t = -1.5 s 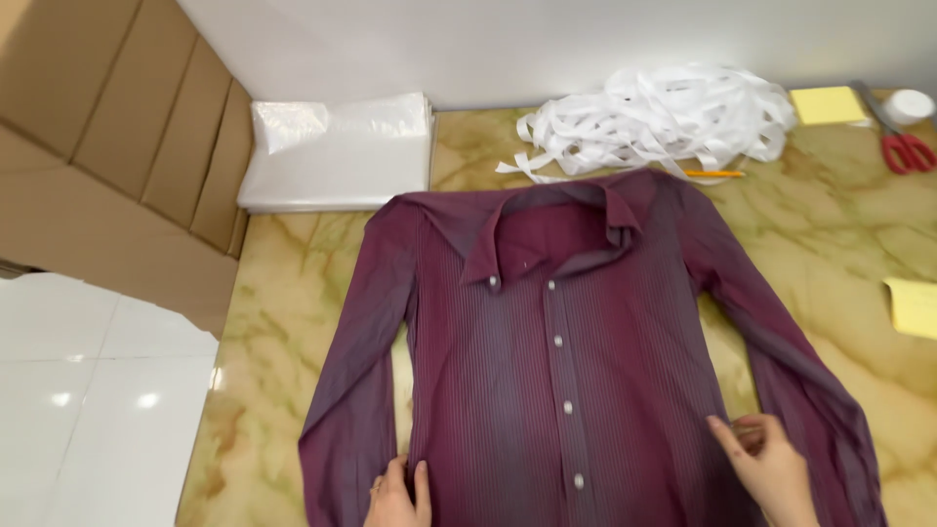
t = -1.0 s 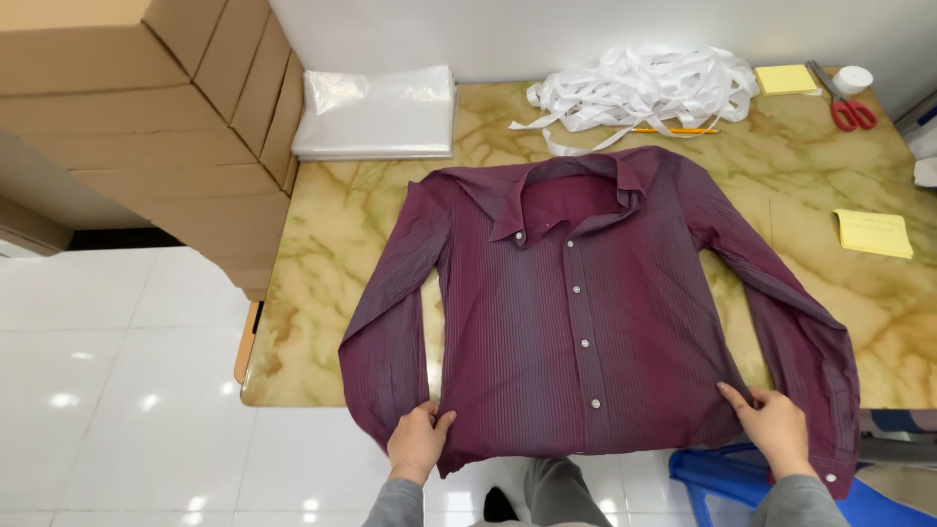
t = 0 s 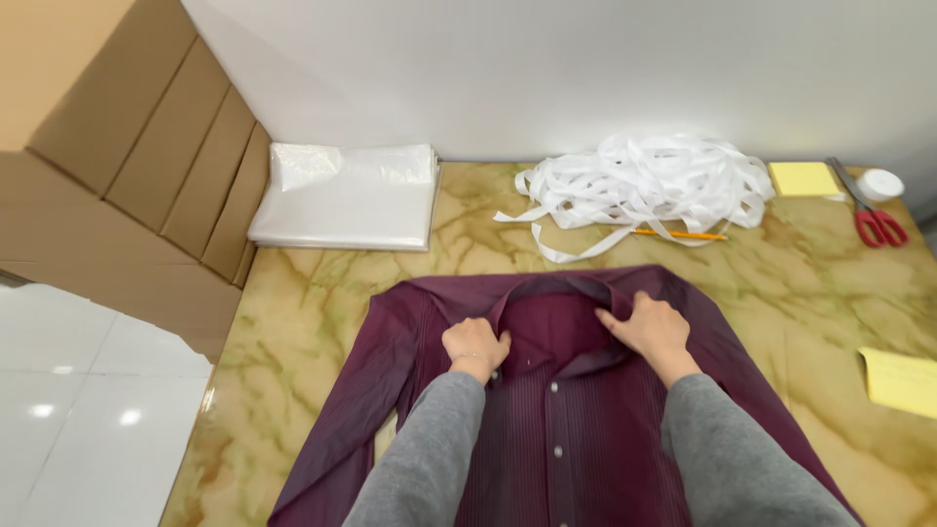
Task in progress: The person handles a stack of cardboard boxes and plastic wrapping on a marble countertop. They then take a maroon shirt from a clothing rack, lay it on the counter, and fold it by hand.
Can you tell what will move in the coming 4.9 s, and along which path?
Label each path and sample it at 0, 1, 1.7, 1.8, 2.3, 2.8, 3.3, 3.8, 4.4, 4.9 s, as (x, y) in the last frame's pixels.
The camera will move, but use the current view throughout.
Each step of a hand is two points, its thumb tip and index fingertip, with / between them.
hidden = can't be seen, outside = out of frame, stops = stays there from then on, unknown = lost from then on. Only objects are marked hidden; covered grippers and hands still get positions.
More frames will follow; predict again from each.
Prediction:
maroon button-up shirt: (558, 451) (551, 397) (549, 399) (550, 391) (549, 410) (552, 376) (552, 376) (552, 379) (551, 385) (552, 400)
left hand: (507, 331)/(483, 340) (564, 323)/(560, 286) (568, 286)/(562, 262) (580, 253)/(556, 245) (576, 246)/(575, 252) (563, 248)/(557, 228) (498, 289)/(487, 258) (438, 280)/(428, 263) (424, 269)/(415, 260) (499, 284)/(488, 253)
right hand: (600, 312)/(637, 312) (589, 296)/(591, 269) (663, 259)/(675, 257) (668, 266)/(682, 266) (662, 269)/(666, 272) (638, 268)/(654, 235) (590, 287)/(595, 253) (503, 234)/(529, 219) (490, 236)/(514, 204) (600, 296)/(609, 259)

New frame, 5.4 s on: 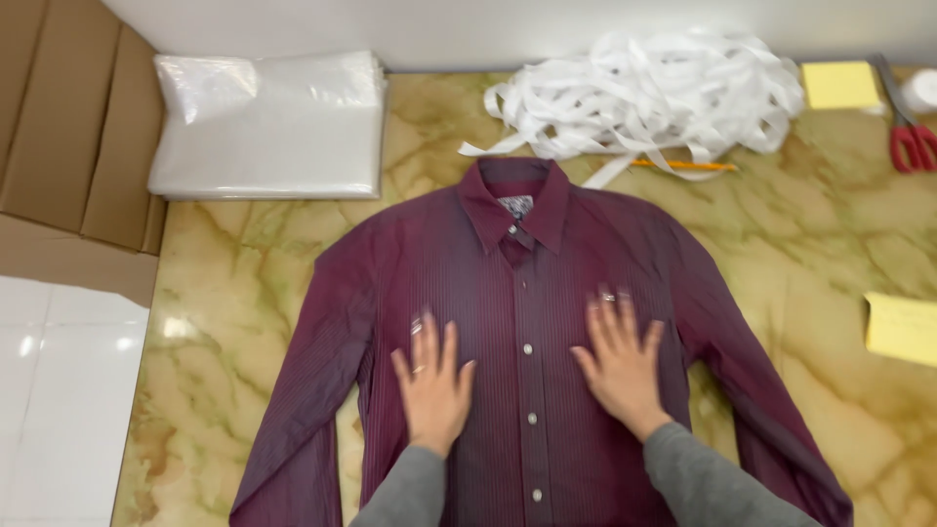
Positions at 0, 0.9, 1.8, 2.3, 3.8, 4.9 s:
maroon button-up shirt: (529, 359) (529, 359) (518, 348) (508, 350) (510, 350) (543, 387)
left hand: (473, 363)/(450, 323) outside/(362, 497) (601, 483)/(615, 480) (694, 380)/(676, 363) (689, 358)/(701, 354) (443, 455)/(426, 409)
right hand: (573, 349)/(590, 300) outside/(735, 494) outside outside outside (687, 481)/(723, 452)

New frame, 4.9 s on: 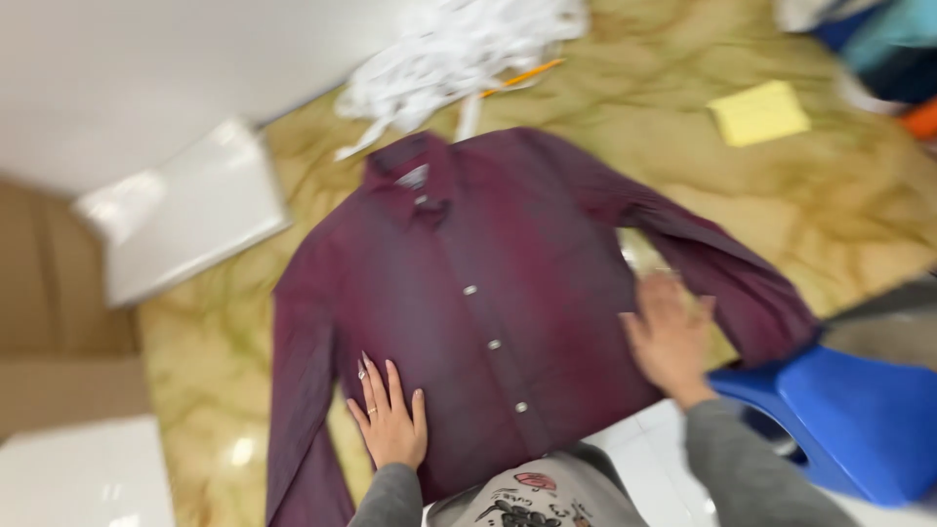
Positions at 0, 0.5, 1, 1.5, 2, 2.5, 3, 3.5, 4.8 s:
maroon button-up shirt: (474, 300) (474, 300) (474, 300) (474, 300) (474, 300) (475, 307) (468, 305) (466, 308) (460, 321)
left hand: (420, 393)/(388, 361) (477, 344)/(443, 316) (478, 404)/(445, 368) (390, 503)/(361, 471) (381, 503)/(377, 497) (412, 477)/(394, 463) (394, 471)/(388, 486) outside (403, 507)/(407, 489)
right hand: (625, 316)/(641, 277) (501, 323)/(493, 283) (517, 371)/(510, 328) (621, 357)/(630, 314) (434, 429)/(418, 394) (437, 424)/(428, 388) (438, 427)/(426, 385) (450, 388)/(437, 352) (529, 353)/(505, 357)

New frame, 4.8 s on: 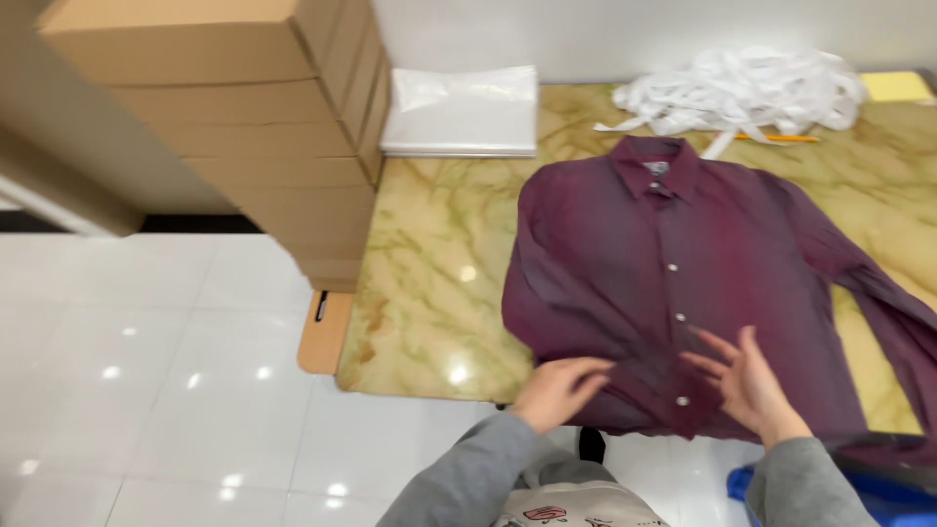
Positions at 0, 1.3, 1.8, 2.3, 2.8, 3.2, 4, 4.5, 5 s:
maroon button-up shirt: (675, 281) (648, 311) (653, 285) (646, 295) (646, 300) (645, 284) (645, 284) (645, 284) (632, 283)
left hand: (602, 379)/(609, 369) (522, 276)/(526, 275) (545, 275)/(525, 263) (585, 241)/(576, 206) (569, 194)/(563, 165) (594, 245)/(598, 212) (600, 281)/(601, 243) (586, 278)/(584, 239) (727, 373)/(727, 328)
right hand: (743, 327)/(694, 332) (838, 435)/(840, 427) (834, 401)/(842, 407) (759, 364)/(788, 379) (747, 348)/(781, 342) (632, 290)/(655, 264) (636, 329)/(656, 299) (866, 407)/(914, 408) outside

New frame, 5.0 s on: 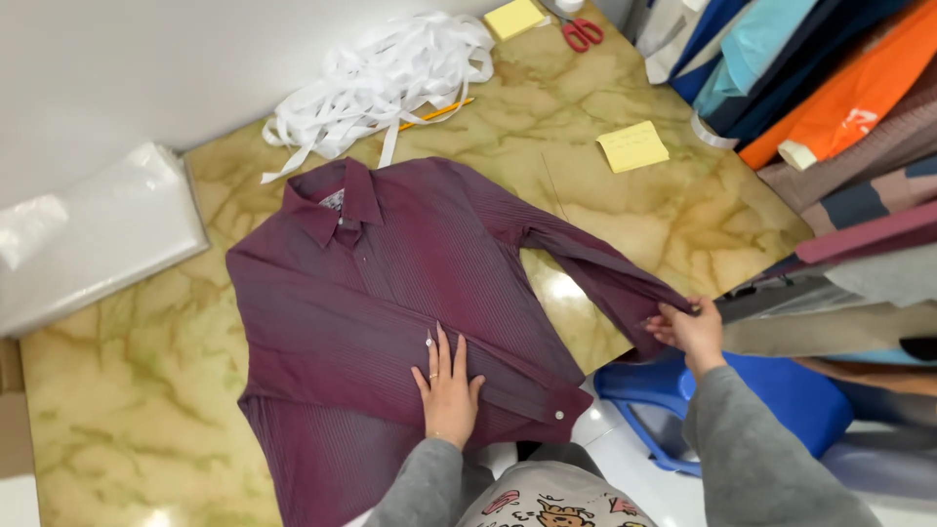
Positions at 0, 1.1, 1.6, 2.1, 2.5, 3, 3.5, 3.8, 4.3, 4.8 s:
maroon button-up shirt: (392, 310) (412, 311) (417, 313) (420, 306) (418, 305) (420, 301) (423, 301) (420, 301) (421, 300) (413, 302)
left hand: (480, 377)/(461, 335) (366, 491)/(367, 483) outside outside outside outside outside outside outside outside
right hand: (661, 301)/(677, 300) (521, 258)/(524, 273) (526, 247)/(520, 257) (492, 201)/(491, 198) (457, 177)/(431, 175) (455, 172)/(430, 166) (464, 158)/(449, 154) (446, 170)/(468, 175) (450, 159)/(466, 161) (464, 192)/(477, 194)

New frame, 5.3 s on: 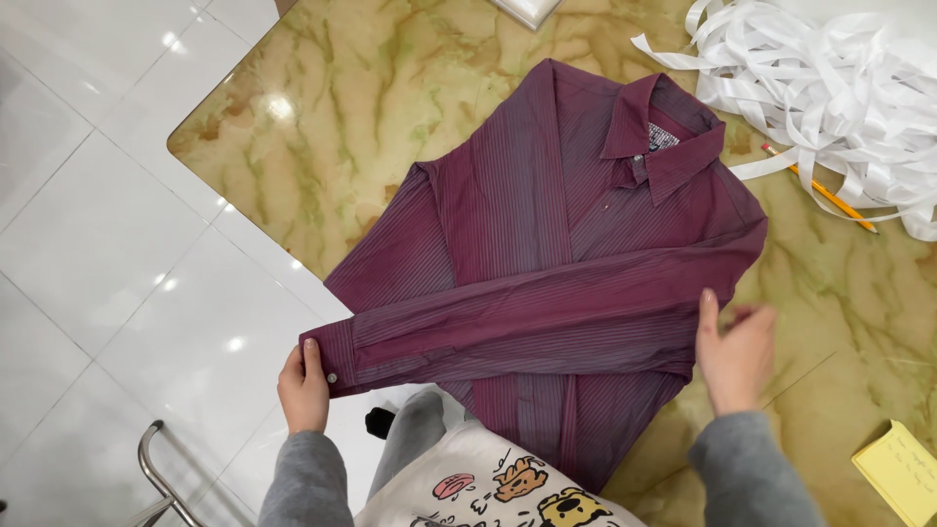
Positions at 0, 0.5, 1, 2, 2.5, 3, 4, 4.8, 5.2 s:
maroon button-up shirt: (559, 272) (562, 271) (562, 272) (564, 276) (573, 265) (555, 268) (528, 276) (516, 279) (518, 276)
left hand: (308, 344)/(325, 366) (296, 332)/(306, 349) (300, 338)/(307, 344) (397, 319)/(362, 281) (347, 341)/(354, 337) (336, 338)/(334, 334) (679, 215)/(675, 211) (751, 227)/(738, 220) (730, 211)/(728, 199)
right hand: (710, 294)/(737, 317) (732, 331)/(723, 360) (697, 309)/(702, 329) (710, 260)/(731, 221) (584, 325)/(590, 288) (699, 385)/(732, 366) (690, 386)/(673, 382) (671, 392)/(677, 393) (681, 391)/(673, 393)

